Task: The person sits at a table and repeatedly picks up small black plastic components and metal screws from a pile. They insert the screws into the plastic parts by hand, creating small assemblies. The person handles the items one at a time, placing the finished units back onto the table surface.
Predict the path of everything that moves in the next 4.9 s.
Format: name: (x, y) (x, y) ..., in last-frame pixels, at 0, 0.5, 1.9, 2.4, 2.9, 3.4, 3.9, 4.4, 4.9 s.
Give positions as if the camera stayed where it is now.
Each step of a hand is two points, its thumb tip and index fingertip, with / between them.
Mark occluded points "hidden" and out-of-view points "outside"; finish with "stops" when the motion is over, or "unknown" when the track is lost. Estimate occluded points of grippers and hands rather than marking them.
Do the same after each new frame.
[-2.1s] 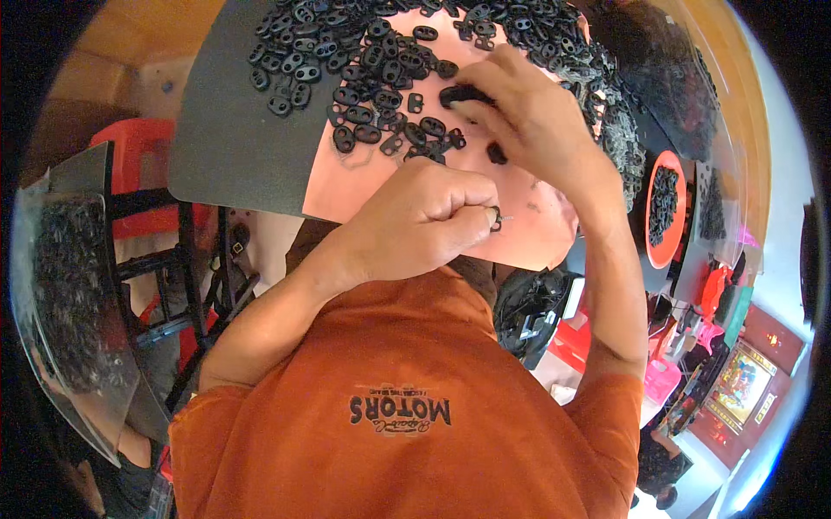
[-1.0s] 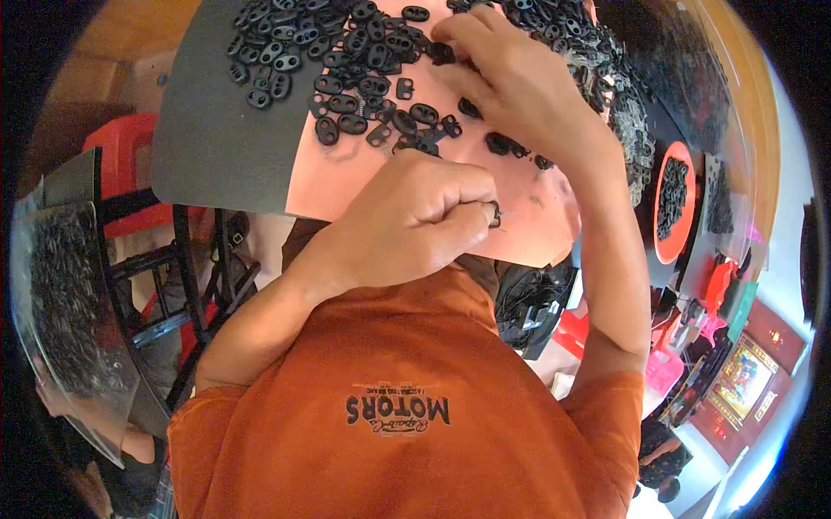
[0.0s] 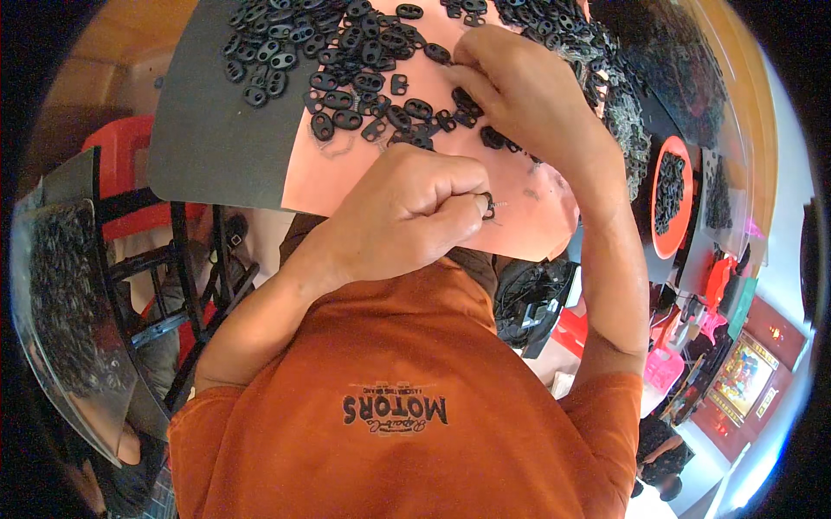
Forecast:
small black plastic cord-lock insert: (487, 205) (488, 197) (465, 169) (469, 182) (463, 192) (475, 197) (478, 197) stops
black oval cord-lock housing: hidden hidden hidden hidden (498, 182) (507, 192) stops
left hand: (477, 205)/(453, 220) (474, 199)/(462, 214) (452, 163)/(456, 191) (455, 180)/(465, 196) (452, 183)/(448, 206) (462, 193)/(459, 214) (460, 199)/(447, 215) (469, 202)/(453, 216) (468, 201)/(451, 216)
right hand: (461, 69)/(481, 60) (479, 71)/(497, 77) (470, 141)/(467, 143) (472, 165)/(460, 174) (507, 169)/(494, 183) (513, 177)/(503, 190) (514, 183)/(511, 191) (510, 178)/(511, 190) (513, 173)/(517, 189)

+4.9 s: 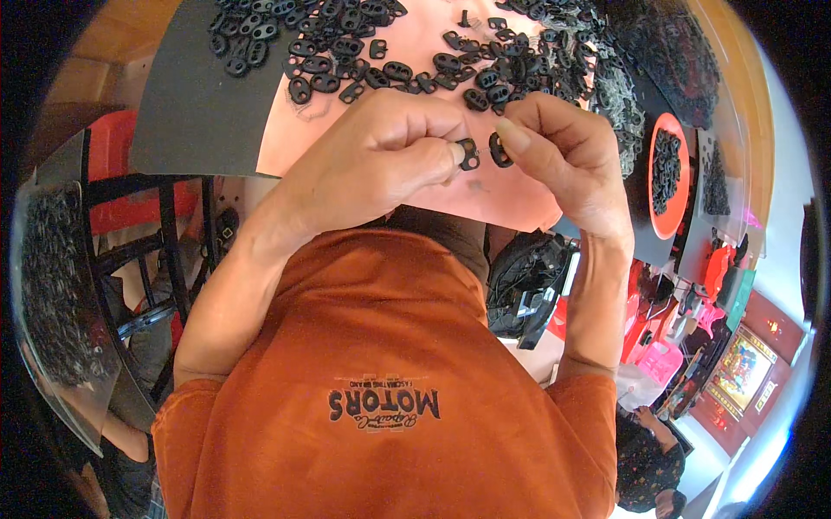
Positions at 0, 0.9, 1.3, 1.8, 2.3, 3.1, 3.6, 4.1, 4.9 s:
black oval cord-lock housing: (500, 149) (501, 147) (499, 148) (492, 148) (479, 152) (418, 137) (461, 150) (458, 159) (430, 168)
left hand: (452, 160)/(434, 178) (454, 158)/(444, 177) (458, 158)/(448, 178) (459, 156)/(446, 176) (461, 153)/(441, 179) (407, 106)/(425, 114) (444, 131)/(460, 142) (442, 139)/(436, 171) (413, 140)/(429, 164)
right hand: (498, 130)/(504, 150) (501, 125)/(502, 144) (500, 128)/(499, 144) (492, 127)/(489, 145) (484, 138)/(479, 159) (436, 175)/(463, 137) (461, 179)/(487, 115) (445, 185)/(463, 130) (425, 203)/(463, 163)

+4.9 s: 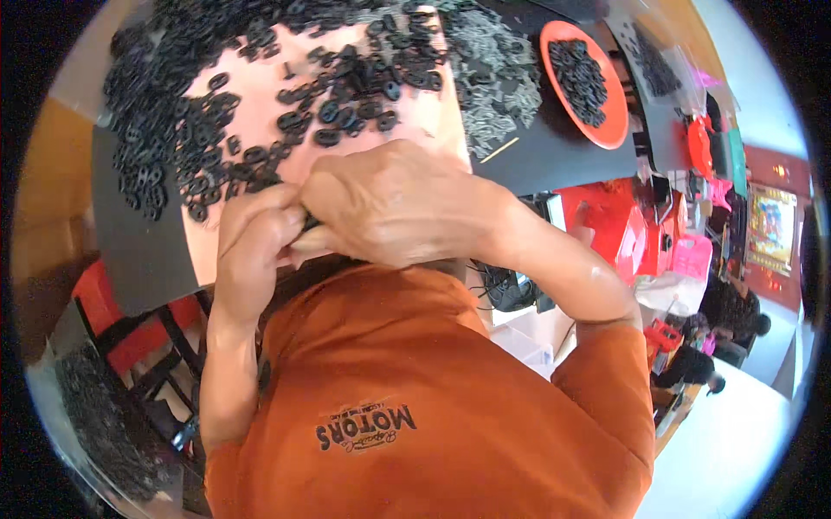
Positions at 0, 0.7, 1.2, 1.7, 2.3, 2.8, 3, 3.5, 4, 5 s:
small black plastic cord-lock insert: (326, 207) (331, 211) (326, 210) (333, 210) (352, 225) hidden hidden hidden hidden hidden
black oval cord-lock housing: (310, 222) (334, 212) (329, 210) (339, 209) (355, 224) hidden hidden hidden hidden hidden
left hand: (285, 208)/(316, 215) (303, 209)/(310, 232) (301, 208)/(303, 246) (315, 207)/(321, 233) (365, 243)/(337, 226) (388, 255)/(340, 239) (361, 234)/(322, 243) (341, 214)/(321, 232) (344, 221)/(319, 242) (285, 206)/(305, 201)
right hand: (312, 257)/(335, 203) (337, 239)/(333, 186) (336, 228)/(343, 205) (348, 198)/(353, 182) (349, 201)/(359, 225) (493, 135)/(485, 149) (604, 79)/(596, 93) (368, 98)/(349, 76) (357, 138)/(346, 119) (316, 240)/(317, 204)

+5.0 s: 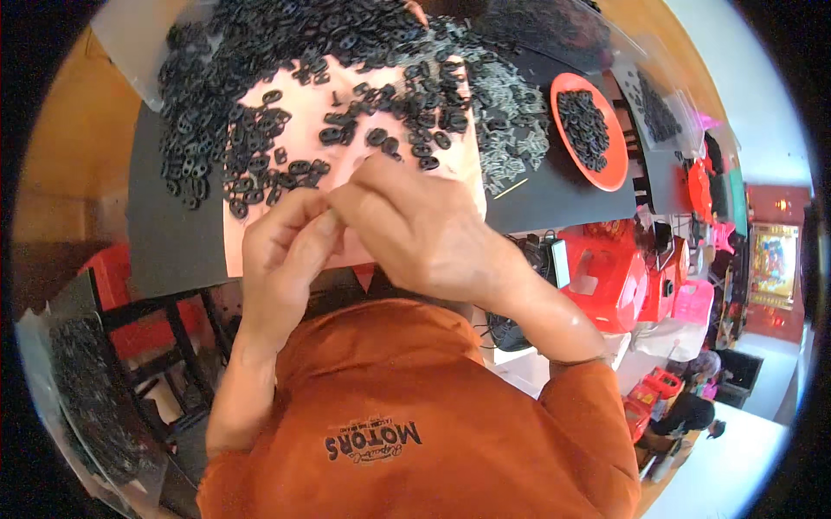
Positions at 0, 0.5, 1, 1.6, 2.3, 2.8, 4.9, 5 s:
small black plastic cord-lock insert: hidden hidden (325, 241) (354, 184) (375, 214) (376, 218) (352, 191) (353, 190)
left hand: (328, 212)/(344, 211) (335, 250)/(346, 243) (320, 244)/(323, 253) (348, 185)/(350, 195) (365, 217)/(363, 218) (362, 222)/(367, 221) (341, 198)/(356, 195) (341, 198)/(357, 194)
right hand: (351, 244)/(358, 212) (354, 252)/(355, 230) (403, 217)/(406, 199) (393, 131)/(392, 109) (355, 92)/(343, 81) (334, 84)/(334, 75) (351, 169)/(365, 175) (352, 171)/(366, 176)

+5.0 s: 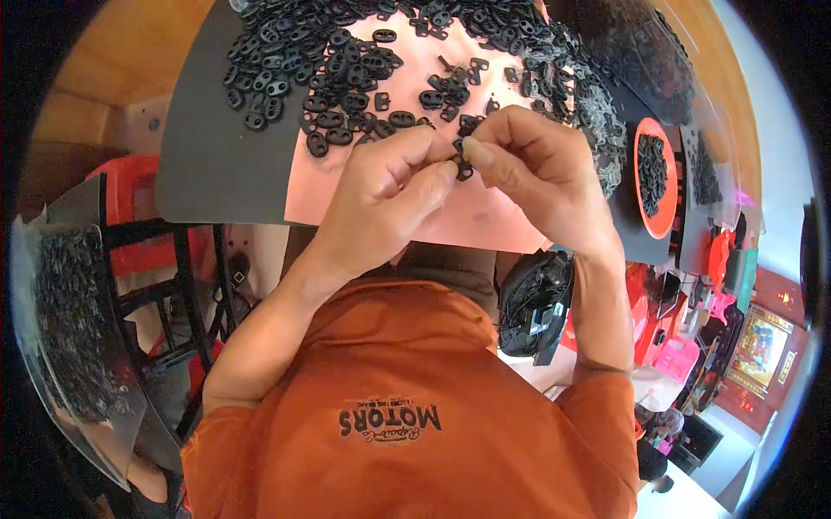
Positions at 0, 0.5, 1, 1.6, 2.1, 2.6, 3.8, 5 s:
small black plastic cord-lock insert: (464, 167) (464, 171) (465, 172) (463, 177) (466, 193) (467, 186) stops
left hand: (450, 171)/(463, 172) (451, 171)/(457, 181) (450, 171)/(459, 178) (452, 175)/(452, 187) (457, 187)/(454, 201) (457, 185)/(451, 197) (456, 187)/(447, 201) (451, 185)/(448, 194)
right hand: (473, 148)/(479, 157) (483, 150)/(485, 157) (477, 152)/(480, 158) (470, 165)/(474, 166) (471, 186)/(488, 192) (483, 62)/(486, 55) (496, 76)/(490, 59) (480, 62)/(475, 52)

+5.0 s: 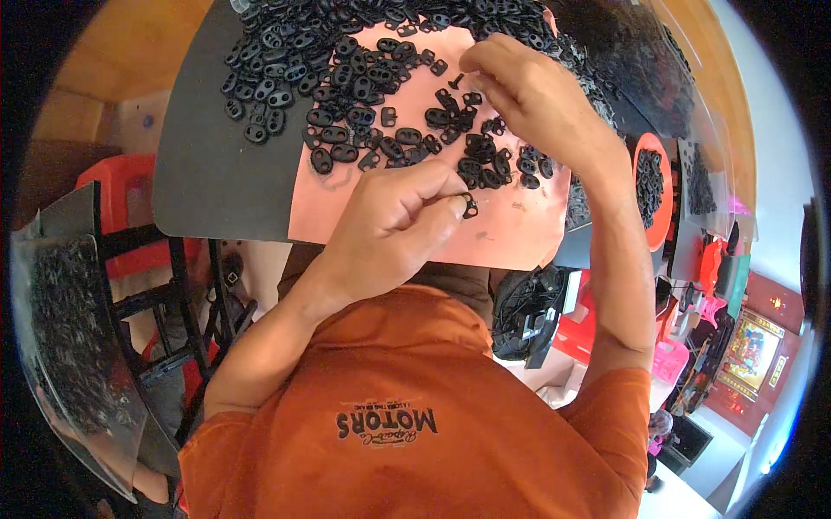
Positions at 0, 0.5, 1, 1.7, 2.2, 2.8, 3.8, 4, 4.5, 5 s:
small black plastic cord-lock insert: (469, 206) (469, 207) (479, 204) (469, 199) (461, 196) (459, 204) (469, 214) (467, 214) (464, 205) (462, 190)
black oval cord-lock housing: (438, 117) (438, 117) (438, 117) (438, 117) (438, 117) (438, 117) (438, 117) (435, 119) (476, 121) (498, 156)
small black T-shaped pin: (456, 82) (456, 82) (459, 110) (463, 158) hidden hidden hidden hidden hidden hidden
left hand: (457, 208)/(452, 215) (456, 208)/(456, 210) (468, 203)/(460, 214) (453, 203)/(462, 208) (451, 196)/(457, 209) (443, 199)/(452, 211) (452, 211)/(452, 228) (452, 211)/(451, 228) (449, 202)/(452, 220) (450, 185)/(464, 197)
right hand: (487, 78)/(483, 66) (454, 63)/(460, 53) (451, 75)/(464, 69) (468, 139)/(462, 138) (466, 187)/(457, 165) (528, 153)/(519, 141) (470, 119)/(464, 98) (449, 126)/(453, 111) (484, 104)/(485, 134) (508, 129)/(497, 160)

